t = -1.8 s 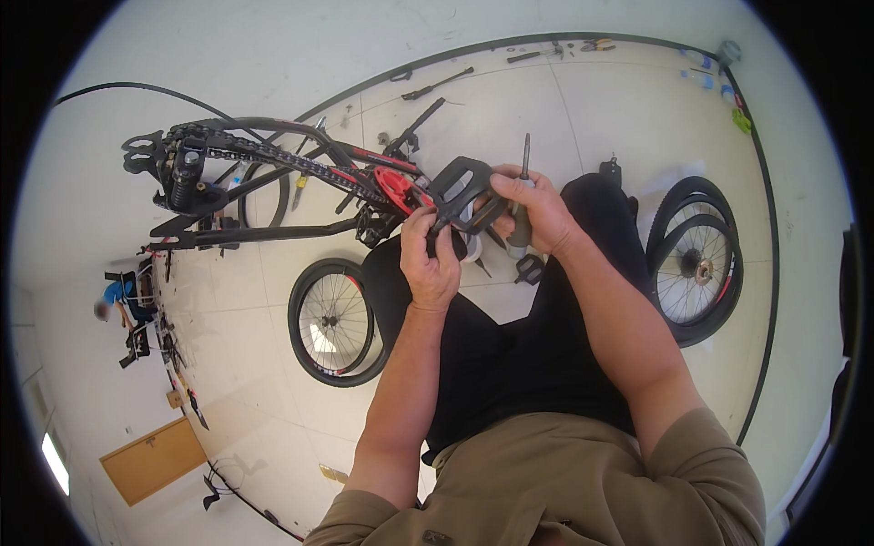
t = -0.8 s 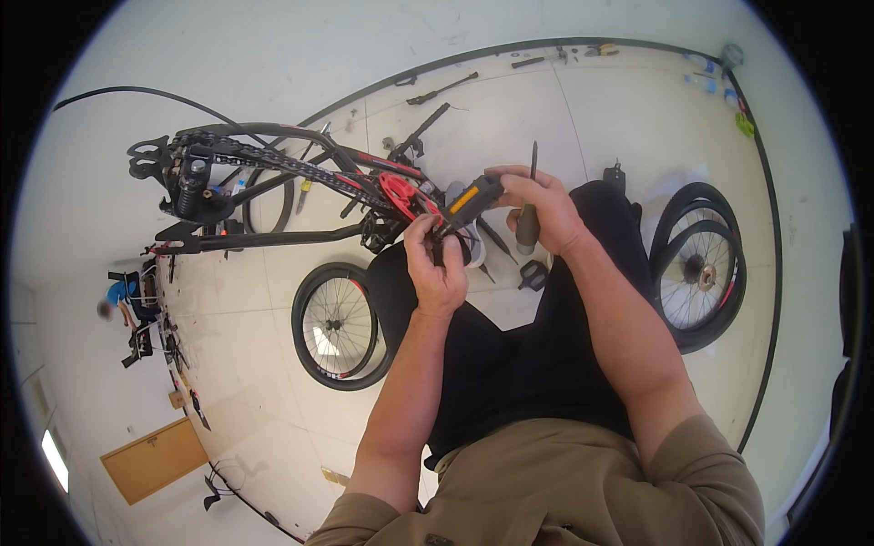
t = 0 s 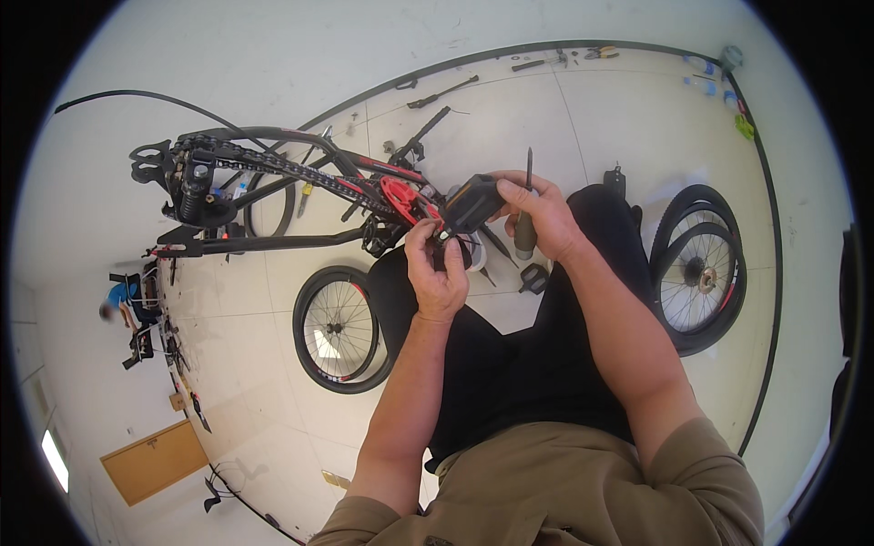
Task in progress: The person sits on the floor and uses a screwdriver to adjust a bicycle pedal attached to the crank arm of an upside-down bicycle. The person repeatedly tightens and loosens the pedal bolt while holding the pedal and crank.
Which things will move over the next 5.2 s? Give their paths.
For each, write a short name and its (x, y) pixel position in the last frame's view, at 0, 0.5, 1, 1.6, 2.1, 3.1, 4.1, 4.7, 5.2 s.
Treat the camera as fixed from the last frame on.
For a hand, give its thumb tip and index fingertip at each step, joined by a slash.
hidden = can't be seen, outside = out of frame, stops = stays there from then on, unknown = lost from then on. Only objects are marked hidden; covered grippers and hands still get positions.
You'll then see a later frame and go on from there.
black bicycle pedal with orange reflector: (471, 203) (472, 205) (471, 204) (470, 204) (470, 202) (470, 205) (480, 215) (489, 219) (491, 220)
left hand: (449, 239)/(438, 225) (446, 238)/(438, 227) (449, 239)/(437, 226) (447, 239)/(436, 225) (446, 238)/(436, 225) (448, 239)/(440, 225) (436, 239)/(423, 230) (450, 243)/(451, 232) (458, 242)/(455, 230)
right hand: (502, 183)/(490, 181) (500, 184)/(491, 185) (499, 183)/(492, 187) (498, 182)/(492, 186) (498, 182)/(492, 186) (497, 180)/(487, 185) (497, 184)/(486, 184) (508, 202)/(492, 179) (511, 203)/(496, 183)

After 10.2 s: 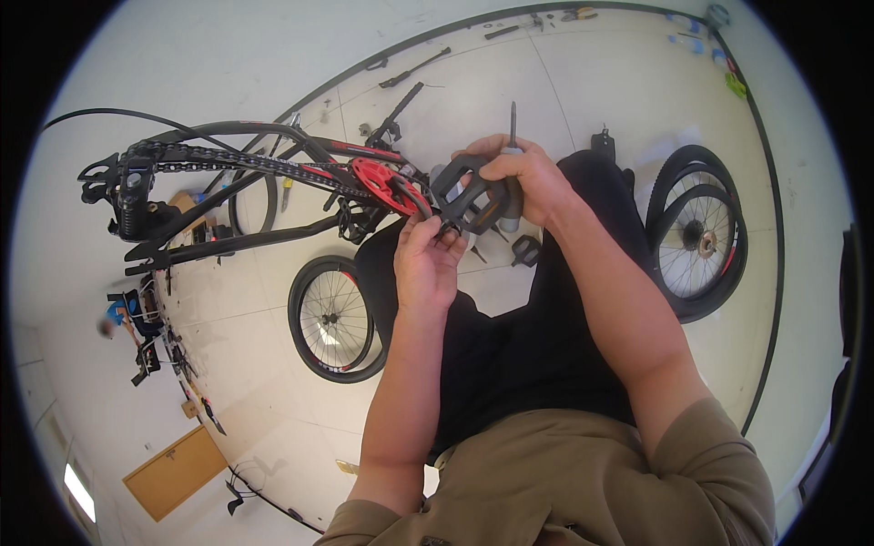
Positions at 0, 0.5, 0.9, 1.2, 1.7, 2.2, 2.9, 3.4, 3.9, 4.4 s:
left hand: (433, 219)/(430, 206) (434, 221)/(437, 207) (437, 222)/(424, 204) (435, 221)/(433, 206) (429, 225)/(425, 204) (443, 235)/(424, 205) (456, 246)/(428, 224) (441, 232)/(431, 221) stops

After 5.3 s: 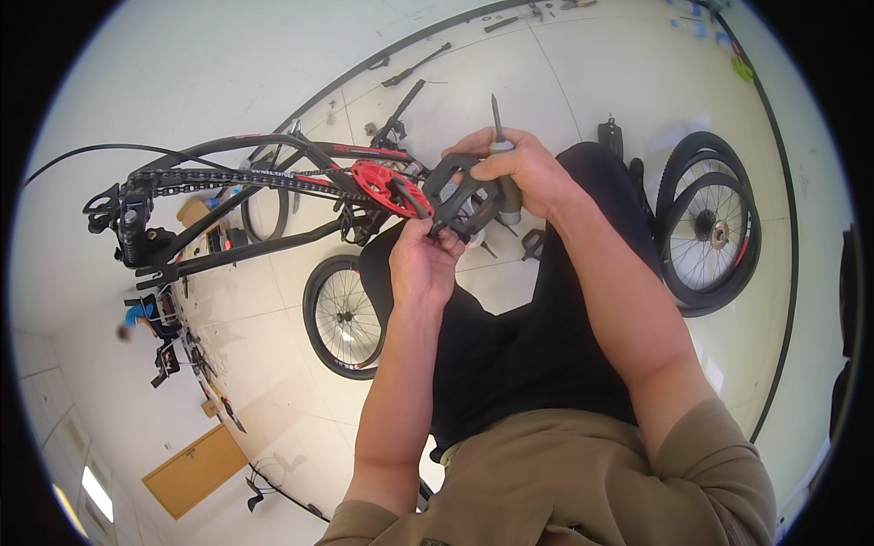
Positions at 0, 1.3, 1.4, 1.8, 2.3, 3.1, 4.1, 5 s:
left hand: (427, 217)/(434, 221) (429, 219)/(431, 205) (429, 218)/(432, 207) (434, 224)/(431, 202) (431, 220)/(429, 206) (432, 221)/(424, 201) (426, 220)/(432, 209) (428, 219)/(433, 206)

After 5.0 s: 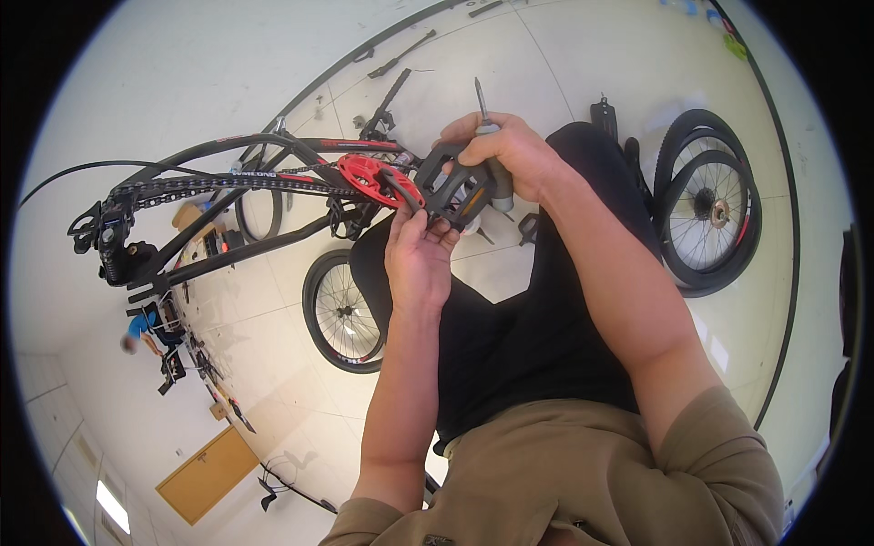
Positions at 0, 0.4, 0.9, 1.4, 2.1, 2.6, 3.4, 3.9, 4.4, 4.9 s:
black bicycle pedal with orange reflector: (455, 184) (454, 186) (453, 184) (453, 183) (466, 182) (487, 162) (466, 148) (466, 151) (485, 167) (477, 173)
gray-handled screwdriver: (489, 138) (488, 138) (489, 138) (490, 139) (503, 146) (540, 176) (520, 242) (546, 198) (532, 192) (526, 190)
black and red bicycle frame: (275, 191) (274, 192) (274, 191) (274, 191) (276, 187) (308, 159) (297, 156) (296, 157) (295, 167) (291, 170)
left hand: (418, 209)/(422, 195) (421, 212)/(416, 190) (420, 209)/(427, 201) (421, 210)/(421, 191) (420, 210)/(433, 200) (439, 195)/(443, 189) (423, 183)/(431, 180) (427, 185)/(432, 182) (455, 192)/(467, 203) (449, 196)/(454, 206)
right hand: (467, 155)/(451, 138) (467, 156)/(449, 138) (469, 157)/(449, 138) (467, 155)/(450, 136) (473, 152)/(461, 136) (535, 112)/(509, 129) (491, 209)/(493, 210) (539, 132)/(522, 145) (503, 160)/(504, 159) (493, 165)/(497, 163)

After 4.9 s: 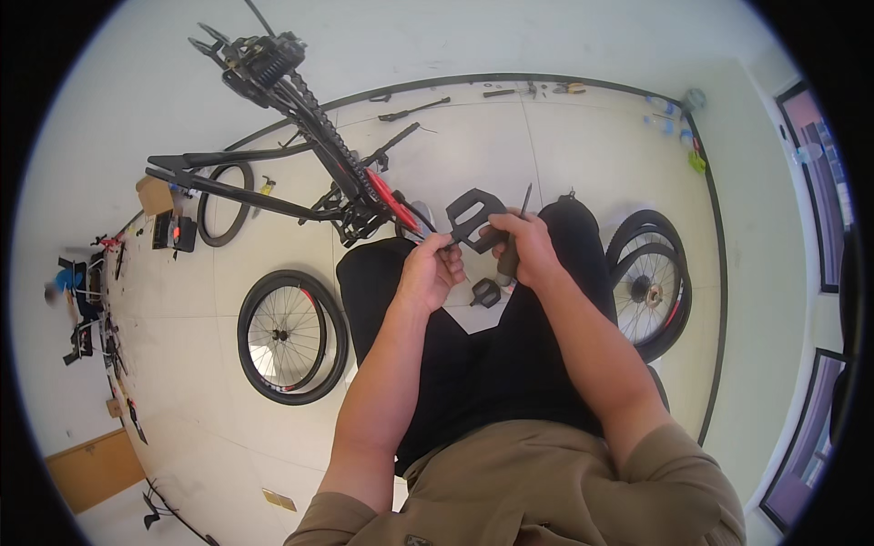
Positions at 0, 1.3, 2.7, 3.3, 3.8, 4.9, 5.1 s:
left hand: (447, 234)/(448, 244) (444, 233)/(448, 237) (438, 235)/(443, 229) (441, 233)/(443, 235) (437, 236)/(436, 225) stops

